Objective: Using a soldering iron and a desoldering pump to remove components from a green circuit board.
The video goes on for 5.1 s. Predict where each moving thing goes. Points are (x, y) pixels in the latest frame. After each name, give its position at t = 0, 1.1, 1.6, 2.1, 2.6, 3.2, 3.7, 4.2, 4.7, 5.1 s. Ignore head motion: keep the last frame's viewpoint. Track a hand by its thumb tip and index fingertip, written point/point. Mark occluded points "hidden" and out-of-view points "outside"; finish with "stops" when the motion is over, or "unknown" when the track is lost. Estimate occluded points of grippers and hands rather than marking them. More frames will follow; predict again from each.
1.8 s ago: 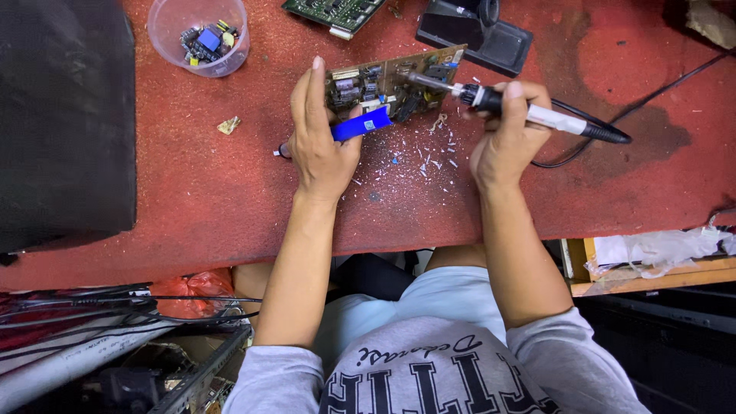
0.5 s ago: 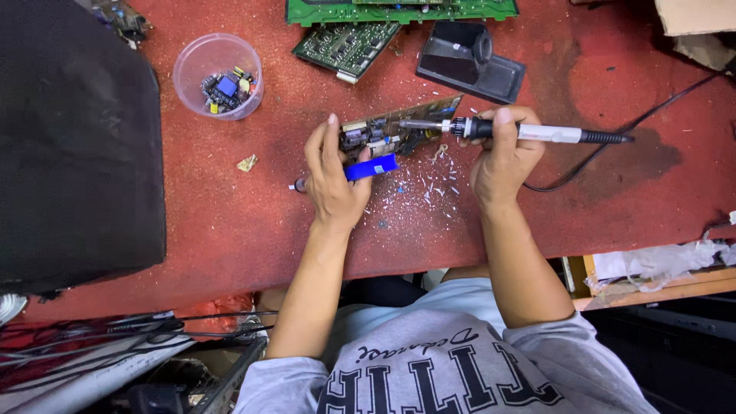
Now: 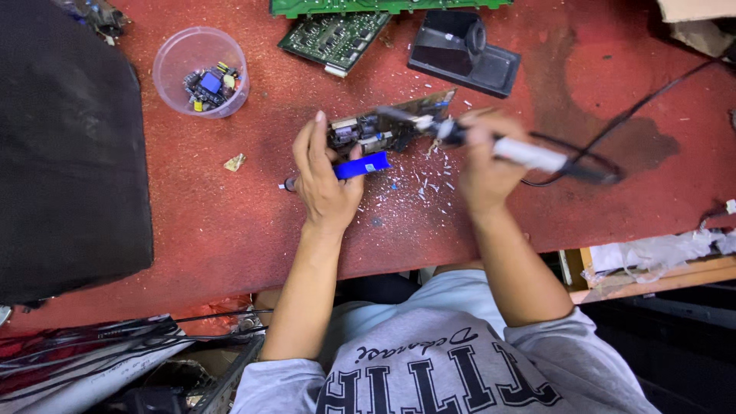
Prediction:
green circuit board with brown component side: (389, 123) (390, 124) (389, 123) (389, 125) (390, 125) (391, 124) (391, 127) (398, 140) (390, 159) (386, 173)
black and white soldering iron: (497, 145) (512, 159) (506, 151) (509, 154) (515, 156) (527, 158) (507, 161) (567, 172) (569, 163) (522, 125)
blue and silver desoldering pump: (340, 171) (340, 172) (340, 171) (339, 173) (341, 173) (341, 173) (341, 174) (343, 175) (337, 202) (337, 220)
left hand: (357, 149)/(320, 118) (359, 145)/(322, 115) (360, 142)/(323, 115) (357, 148)/(319, 118) (358, 147)/(320, 118) (360, 148)/(322, 118) (360, 149)/(321, 119) (358, 150)/(326, 125) (350, 181)/(337, 149) (355, 219)/(347, 181)
right hand: (476, 124)/(475, 128) (499, 139)/(492, 140) (495, 130)/(488, 132) (494, 135)/(490, 133) (502, 137)/(496, 135) (518, 137)/(506, 141) (493, 140)/(487, 147) (589, 158)/(561, 154) (604, 149)/(566, 151) (504, 108)/(499, 124)

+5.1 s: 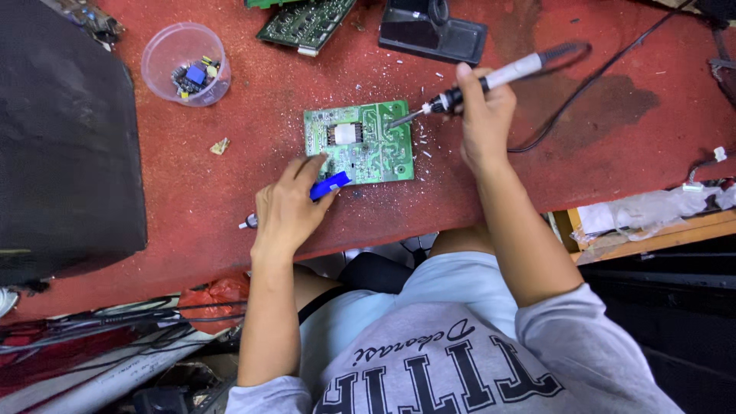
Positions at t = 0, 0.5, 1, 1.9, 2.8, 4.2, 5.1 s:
black and white soldering iron: (483, 84) (470, 59) (465, 68) (461, 62) (483, 111) (476, 125) (457, 164)
blue and silver desoldering pump: (315, 192) (325, 192) (252, 93) (284, 86) (308, 86) (313, 85) (315, 83)
left hand: (333, 190)/(322, 154) (365, 195)/(331, 149) (213, 73)/(232, 48) (265, 66)/(272, 61) (275, 75)/(309, 69) (285, 76)/(318, 69) (296, 74)/(324, 64)
right hand: (463, 69)/(462, 86) (453, 42)/(451, 66) (451, 50)/(447, 77) (450, 41)/(444, 71) (449, 106)/(461, 110) (438, 123)/(450, 123) (420, 150)/(438, 149)

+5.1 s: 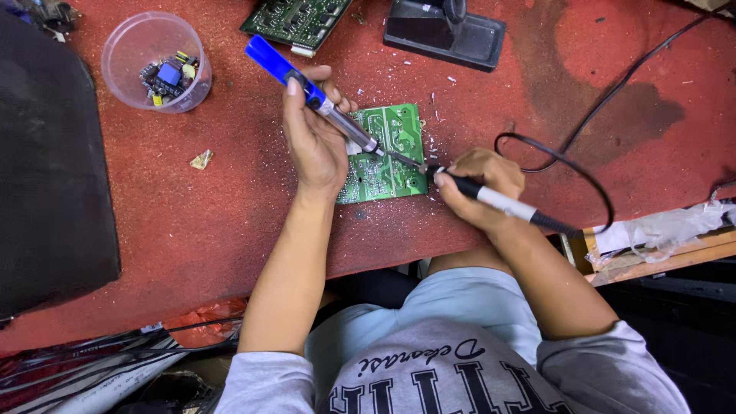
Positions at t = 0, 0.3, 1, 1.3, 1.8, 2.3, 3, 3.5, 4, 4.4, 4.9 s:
black and white soldering iron: (478, 192) (462, 220) (461, 222) (462, 223) (462, 221) (465, 220) (479, 203) (481, 200) (481, 196) (484, 188) (491, 172)
left hand: (292, 87)/(326, 74) (291, 85)/(317, 66) (285, 85)/(309, 62) (286, 84)/(309, 64) (289, 85)/(309, 66) stops
right hand: (436, 175)/(456, 174) (429, 205)/(443, 196) (430, 204)/(442, 198) (430, 203)/(442, 198) (431, 201)/(442, 199) (433, 198)/(445, 196) (446, 186)/(457, 183) (448, 183)/(460, 180) (450, 179)/(459, 177) (454, 170)/(464, 172) (461, 155)/(467, 159)

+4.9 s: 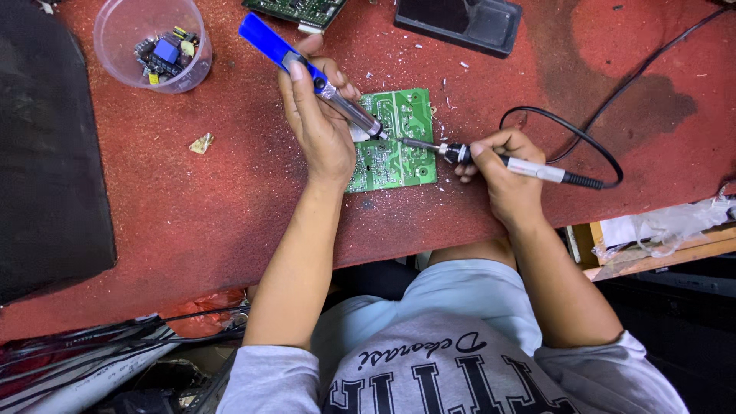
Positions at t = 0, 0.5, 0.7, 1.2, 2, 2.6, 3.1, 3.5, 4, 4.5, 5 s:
black and white soldering iron: (504, 162) (505, 133) (504, 124) (506, 111) (506, 111) (506, 111) (507, 110) (507, 110) (508, 112) stops
right hand: (473, 144)/(479, 149) (474, 127)/(478, 127) (470, 119)/(477, 120) (479, 100)/(482, 111) (478, 100)/(485, 114) (480, 99)/(485, 113) (482, 98)/(485, 113) (480, 98)/(485, 112) (479, 99)/(487, 113) (489, 99)/(488, 113) (483, 103)/(486, 115)

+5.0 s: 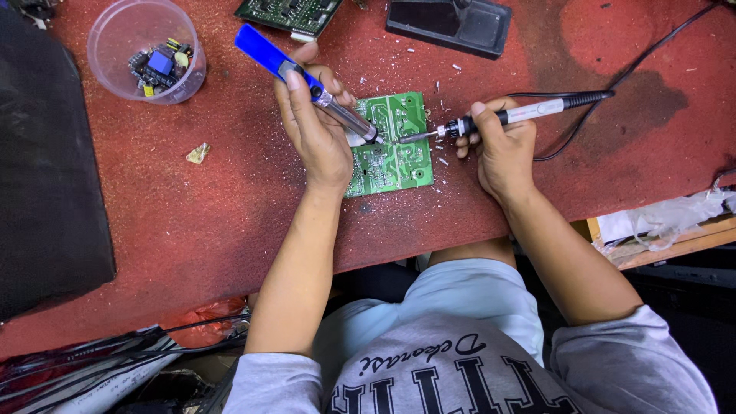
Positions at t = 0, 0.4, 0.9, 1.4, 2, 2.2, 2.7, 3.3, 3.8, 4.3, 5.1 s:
black and white soldering iron: (504, 116) (505, 132) (497, 169) (498, 166) (497, 169) (496, 172) (461, 208) (474, 206) (479, 200) (496, 168) (529, 137)
left hand: (290, 78)/(310, 54) (291, 79)/(312, 52) (290, 78)/(312, 55) (290, 78)/(310, 54) (289, 77)/(310, 54) (291, 77)/(310, 53) (288, 78)/(307, 52) (286, 78)/(307, 53) (287, 76)/(306, 52) (284, 77)/(304, 53) (302, 85)/(325, 55)
right hand: (477, 104)/(480, 116) (473, 118)/(481, 127) (460, 151)/(470, 156) (465, 149)/(472, 154) (462, 153)/(471, 157) (460, 154)/(469, 158) (426, 187)/(434, 182) (438, 184)/(448, 181) (443, 175)/(451, 178) (463, 150)/(470, 156) (505, 113)/(507, 126)

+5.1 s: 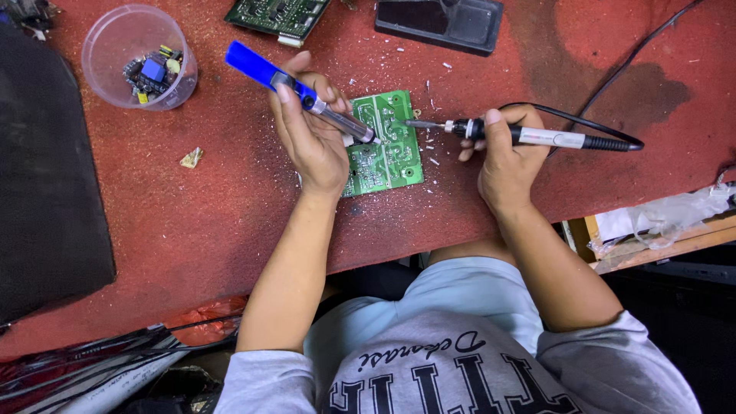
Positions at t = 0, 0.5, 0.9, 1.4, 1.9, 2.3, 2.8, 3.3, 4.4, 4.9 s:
black and white soldering iron: (517, 135) (527, 133) (501, 109) (492, 60) (476, 62) (480, 70) stops
blue and silver desoldering pump: (302, 94) (370, 90) (248, 116) (237, 110) (249, 101) (260, 92) (261, 92) (262, 89) (271, 89) (272, 89)
left hand: (281, 90)/(305, 59) (394, 100)/(387, 63) (169, 98)/(246, 113) (165, 98)/(236, 63) (201, 90)/(228, 61) (222, 87)/(242, 57) (236, 89)/(242, 64) (241, 87)/(248, 63) (251, 86)/(258, 61) (251, 86)/(260, 60)
right hand: (493, 111)/(496, 125) (500, 110)/(504, 123) (478, 89)/(476, 106) (472, 48)/(469, 59) (471, 50)/(450, 63) (453, 64)/(455, 70) (450, 69)/(454, 74) stops

